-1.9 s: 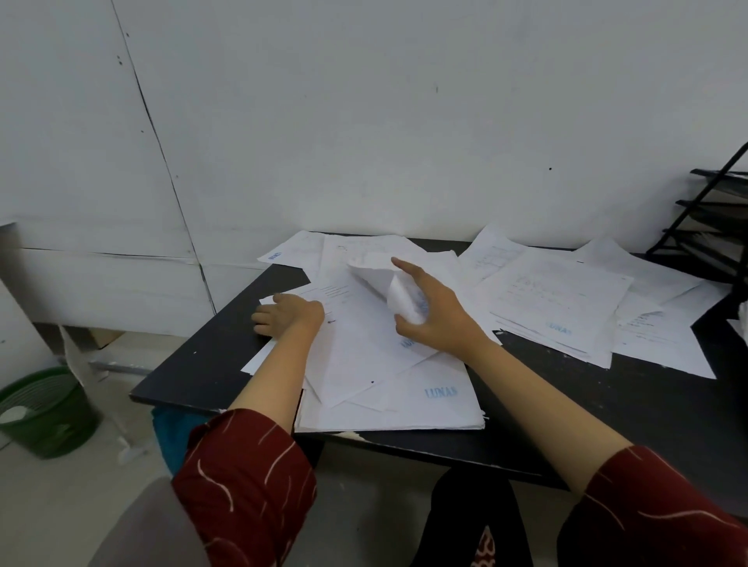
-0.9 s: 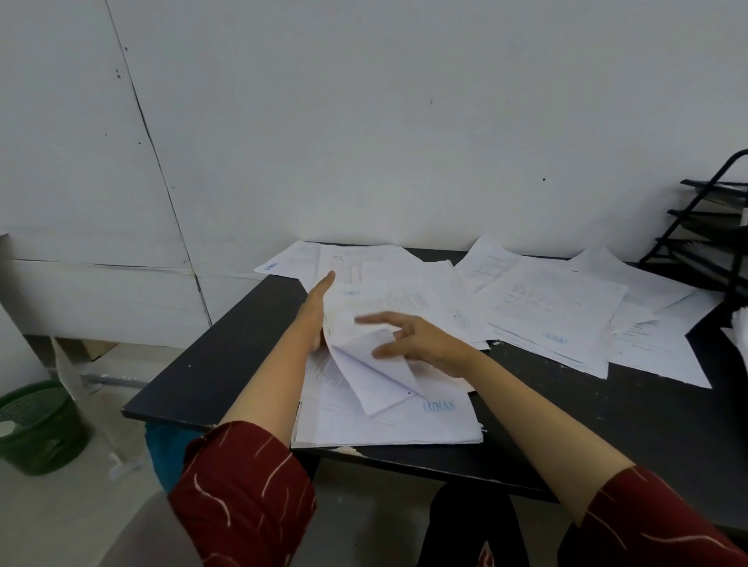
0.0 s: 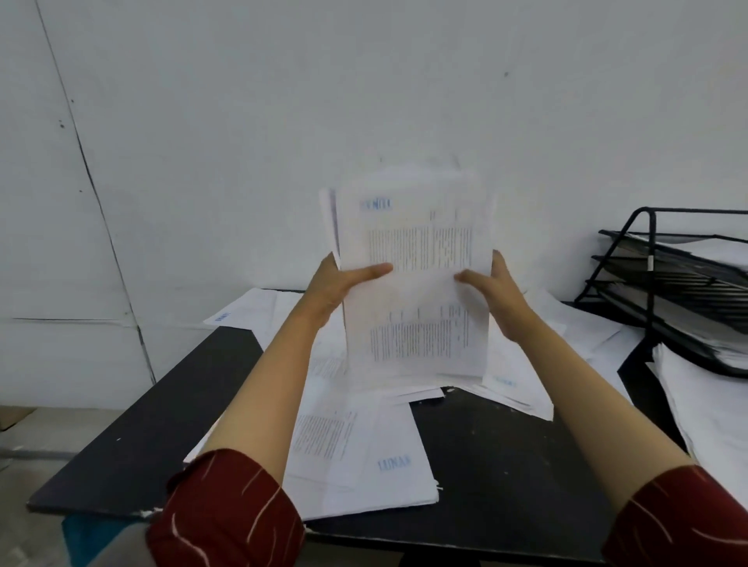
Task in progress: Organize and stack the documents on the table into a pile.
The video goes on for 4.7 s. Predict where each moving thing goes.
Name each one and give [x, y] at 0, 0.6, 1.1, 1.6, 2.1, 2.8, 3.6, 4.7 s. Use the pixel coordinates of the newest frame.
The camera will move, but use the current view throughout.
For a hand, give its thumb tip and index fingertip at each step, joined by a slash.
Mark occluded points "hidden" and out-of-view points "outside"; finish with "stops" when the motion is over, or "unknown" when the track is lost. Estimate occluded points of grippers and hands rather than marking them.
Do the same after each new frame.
printed sheets with blue stamp: [414, 281] [398, 332] [414, 349] [400, 341] [402, 341] [404, 342] [403, 343] hidden
bundle of handwritten sheets with blue stamp: [514, 368] [514, 368] [511, 340] [502, 343] [512, 344] [508, 345] [503, 340] [443, 353]
left hand: [390, 267]/[379, 248] [370, 334]/[362, 323] [387, 348]/[377, 341] [378, 344]/[370, 337] [378, 343]/[369, 336] [378, 343]/[369, 336] [378, 343]/[369, 336] [408, 339]/[398, 342]
right hand: [455, 271]/[471, 252] [489, 327]/[496, 330] [508, 368]/[542, 362] [539, 363]/[533, 356] [533, 360]/[559, 351] [507, 366]/[533, 363] [503, 356]/[548, 357] [468, 346]/[480, 335]

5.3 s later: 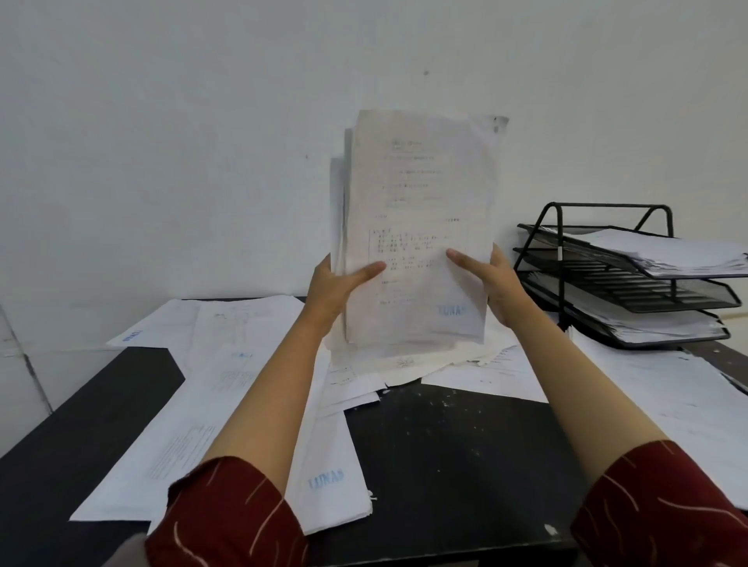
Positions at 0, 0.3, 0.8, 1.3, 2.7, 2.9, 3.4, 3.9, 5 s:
bundle of handwritten sheets with blue stamp: [418, 231] [419, 292] [422, 291] [439, 286] [726, 421] [596, 403] stops
printed text sheets: [199, 427] [199, 427] [199, 427] [199, 427] [199, 427] [199, 427] [199, 427] [249, 430] [282, 395]
stapled white sheets: hidden hidden hidden hidden [345, 363] [345, 363] [345, 363] [344, 362] [409, 281]
left hand: [383, 263]/[363, 251] [398, 254]/[380, 244] [379, 301]/[372, 293] [390, 314]/[384, 293] [599, 409]/[583, 385] [556, 374]/[554, 363] [300, 361]/[307, 350] [254, 387]/[185, 379] [265, 374]/[249, 373]
right hand: [449, 257]/[455, 242] [452, 270]/[461, 242] [449, 312]/[461, 289] [475, 287]/[475, 285] [715, 403]/[734, 393] [685, 384]/[702, 364] [423, 354]/[418, 345] [349, 375]/[376, 364] [464, 322]/[472, 318]

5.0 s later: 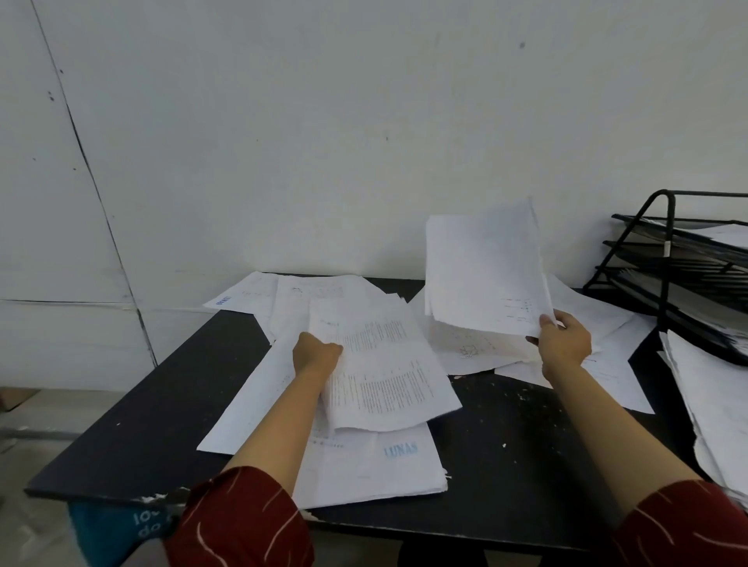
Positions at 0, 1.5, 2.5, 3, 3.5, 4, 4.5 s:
printed text sheets: [380, 362] [451, 432] [453, 443] [450, 443] [452, 445] stops
stapled white sheets: [485, 269] [413, 362] [411, 371] [348, 406] [341, 411] stops
handwritten sheet: [479, 347] [504, 330] [575, 260] [429, 368] [409, 372] [410, 370] [406, 375]
sheets with printed tables: hidden hidden [535, 332] [535, 332] [539, 329] [546, 313] [493, 331]
left hand: [339, 347]/[324, 344] [371, 352]/[351, 330] [369, 350]/[367, 339] [373, 328]/[356, 328] [360, 347]/[355, 321] [361, 346]/[357, 322] [356, 341]/[362, 333]
right hand: [546, 316]/[553, 312] [511, 338]/[575, 339] [589, 289]/[598, 289] [451, 345]/[466, 344] [521, 337]/[544, 337] [577, 335]/[577, 346] [455, 339]/[457, 339]

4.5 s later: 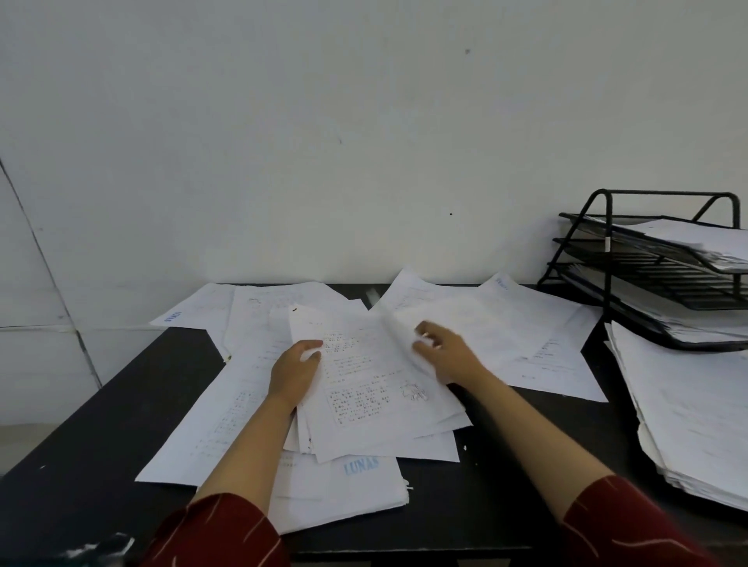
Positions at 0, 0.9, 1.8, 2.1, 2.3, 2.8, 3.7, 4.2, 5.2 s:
sheets with printed tables: [450, 333] [408, 324] [453, 280] [459, 270] [456, 278] [454, 277] [725, 424] [724, 420] [639, 385]
handwritten sheets with scribbles: [216, 415] [216, 415] [216, 415] [216, 415] [216, 415] [216, 415] [216, 415] [216, 415] [291, 413]
left hand: [316, 351]/[323, 342] [360, 311]/[326, 270] [409, 258]/[385, 239] [406, 264]/[395, 245] [407, 283]/[391, 260] [406, 304]/[397, 290] [633, 401]/[629, 399] [632, 391]/[612, 363] [282, 368]/[218, 359]
right hand: [415, 343]/[418, 342] [451, 303]/[472, 301] [502, 270]/[522, 250] [492, 287]/[508, 261] [488, 297]/[507, 274] [495, 285]/[498, 277] outside outside [385, 353]/[400, 351]

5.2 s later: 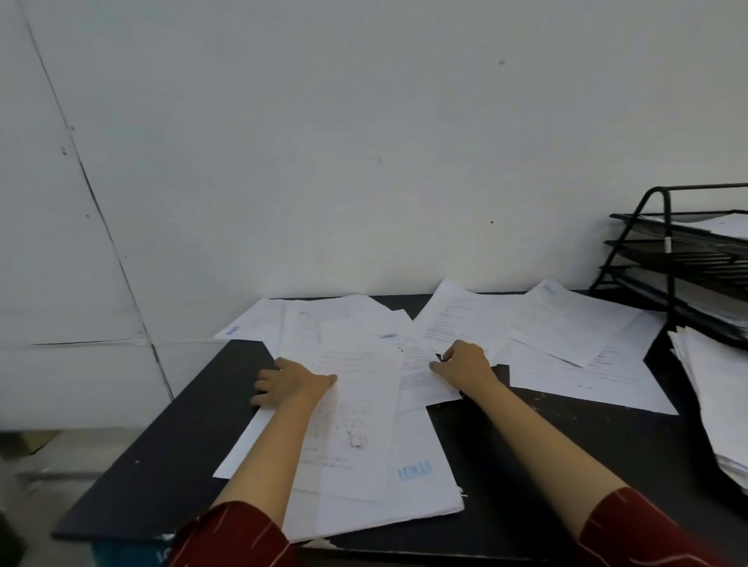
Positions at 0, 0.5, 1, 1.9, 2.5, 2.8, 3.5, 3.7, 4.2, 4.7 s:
handwritten sheets with scribbles: [351, 415] [355, 411] [349, 375] [346, 312] hidden hidden hidden hidden hidden hidden
letter sheets with blue signature stamp: [415, 362] [423, 338] [463, 314] [377, 370] [455, 359] [463, 361] stops
thick document stamped LUNAS: [403, 474] [403, 474] [403, 474] [403, 474] [403, 474] [411, 477] [421, 477] stops
left hand: [332, 377]/[274, 368] [330, 382]/[283, 366] [293, 361]/[290, 366] [327, 367]/[320, 359] [362, 366]/[334, 359] [377, 387]/[329, 375] [385, 376]/[352, 368] [383, 377]/[349, 370] [365, 383]/[379, 348] [365, 378]/[356, 364]
right hand: [431, 362]/[445, 360] [448, 345]/[454, 351] [521, 325]/[523, 321] [433, 346]/[437, 351] [487, 346]/[492, 340] [497, 348]/[501, 346] stops

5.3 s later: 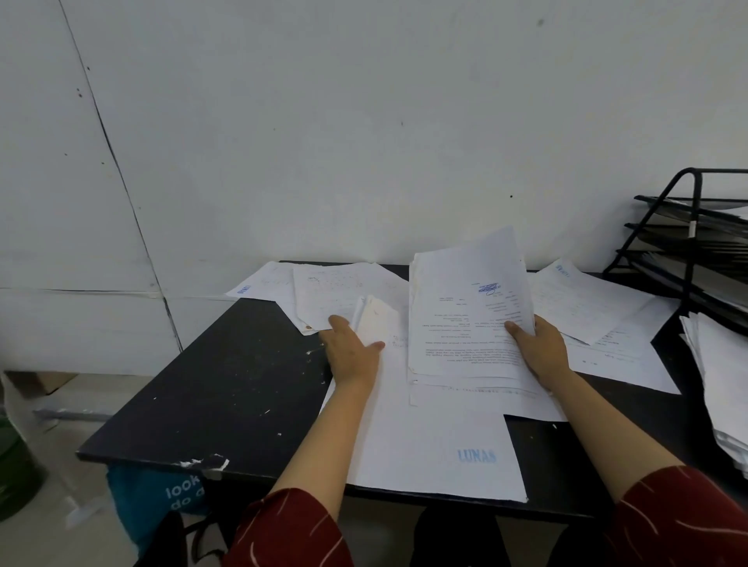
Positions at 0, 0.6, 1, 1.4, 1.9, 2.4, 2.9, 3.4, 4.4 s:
letter sheets with blue signature stamp: [473, 327] [450, 350] [448, 285] [456, 265] [456, 269] [464, 263] [550, 280] [740, 375] outside
thick document stamped LUNAS: [423, 427] [386, 409] hidden hidden hidden hidden hidden hidden hidden
left hand: [383, 342]/[350, 327] [392, 293]/[388, 303] [415, 247]/[397, 232] [428, 222]/[396, 214] [405, 246]/[398, 231] [416, 285]/[411, 270] [490, 286]/[485, 267] [657, 347]/[649, 341] [594, 342]/[594, 328]
right hand: [508, 319]/[510, 322] [480, 322]/[484, 315] [485, 276]/[523, 251] [504, 255]/[520, 243] [502, 269]/[509, 252] [506, 274]/[510, 266] [602, 268]/[608, 263] outside outside

